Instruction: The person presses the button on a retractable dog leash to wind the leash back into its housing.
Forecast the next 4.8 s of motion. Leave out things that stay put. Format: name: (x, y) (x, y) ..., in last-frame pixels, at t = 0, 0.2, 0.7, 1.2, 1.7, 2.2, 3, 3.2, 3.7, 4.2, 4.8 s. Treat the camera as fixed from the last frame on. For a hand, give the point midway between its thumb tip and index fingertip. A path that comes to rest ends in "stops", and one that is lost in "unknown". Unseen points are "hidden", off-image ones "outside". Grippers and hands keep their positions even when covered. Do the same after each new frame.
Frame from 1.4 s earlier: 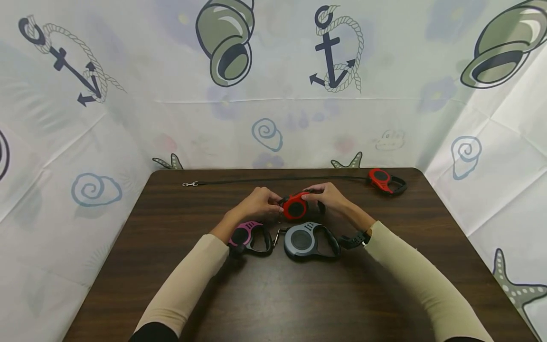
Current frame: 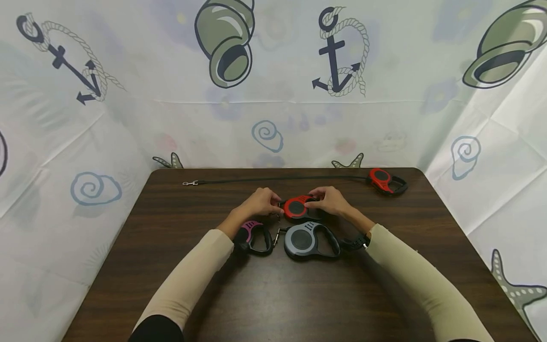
red retractable dog leash: (387, 181) (387, 181) (387, 181) (387, 181) (387, 181) (386, 189) (386, 186) (387, 187) (388, 190) (388, 192) (388, 196)
left hand: (275, 206) (272, 206) (252, 199) (227, 193) (205, 187) (197, 187) (193, 189) (190, 191) (190, 191) (191, 193) (189, 197)
right hand: (301, 199) (303, 198) (316, 196) (333, 200) (356, 196) (371, 192) (373, 191) (375, 192) (378, 195) stops

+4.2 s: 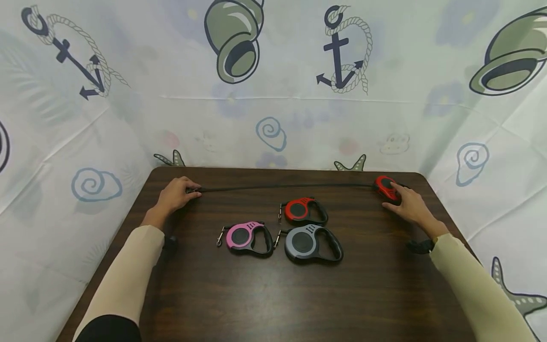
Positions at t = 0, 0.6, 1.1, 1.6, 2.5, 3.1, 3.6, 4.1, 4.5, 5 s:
red retractable dog leash: (391, 188) (391, 192) (393, 187) (394, 179) (403, 190) (408, 196) stops
left hand: (194, 190) (191, 194) (187, 197) (182, 191) (173, 193) (169, 194) stops
right hand: (379, 194) (382, 194) (383, 191) (384, 182) (396, 182) (405, 183) (407, 181) unknown

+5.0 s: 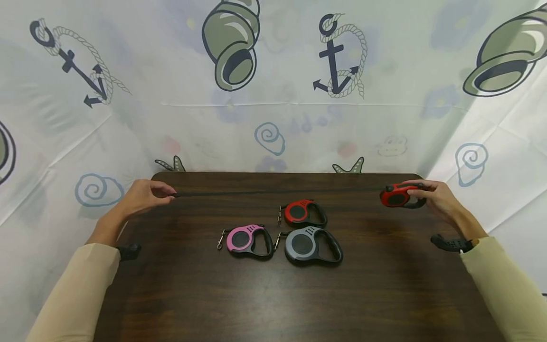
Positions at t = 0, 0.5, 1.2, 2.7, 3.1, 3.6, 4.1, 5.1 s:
red retractable dog leash: (402, 196) (398, 196) (389, 197) (365, 195) (359, 195) (354, 196) (347, 196) (332, 198)
left hand: (168, 197) (172, 195) (175, 194) (194, 192) (197, 193) (202, 194) (208, 195) (218, 197)
right hand: (397, 188) (392, 189) (383, 190) (360, 188) (354, 188) (348, 189) (342, 189) (326, 190)

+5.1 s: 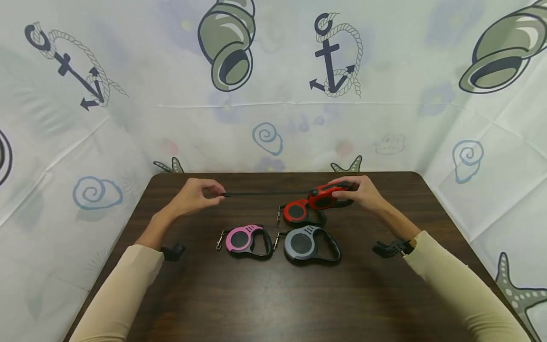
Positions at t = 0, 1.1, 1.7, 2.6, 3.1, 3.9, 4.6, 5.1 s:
red retractable dog leash: (330, 197) (316, 198) (307, 199) (295, 200) (287, 200) (274, 198) (254, 199) (250, 207)
left hand: (217, 197) (226, 200) (235, 201) (247, 200) (252, 200) (246, 200) (228, 200) (225, 208)
right hand: (324, 190) (310, 191) (302, 192) (288, 191) (281, 192) (270, 188) (249, 188) (245, 195)

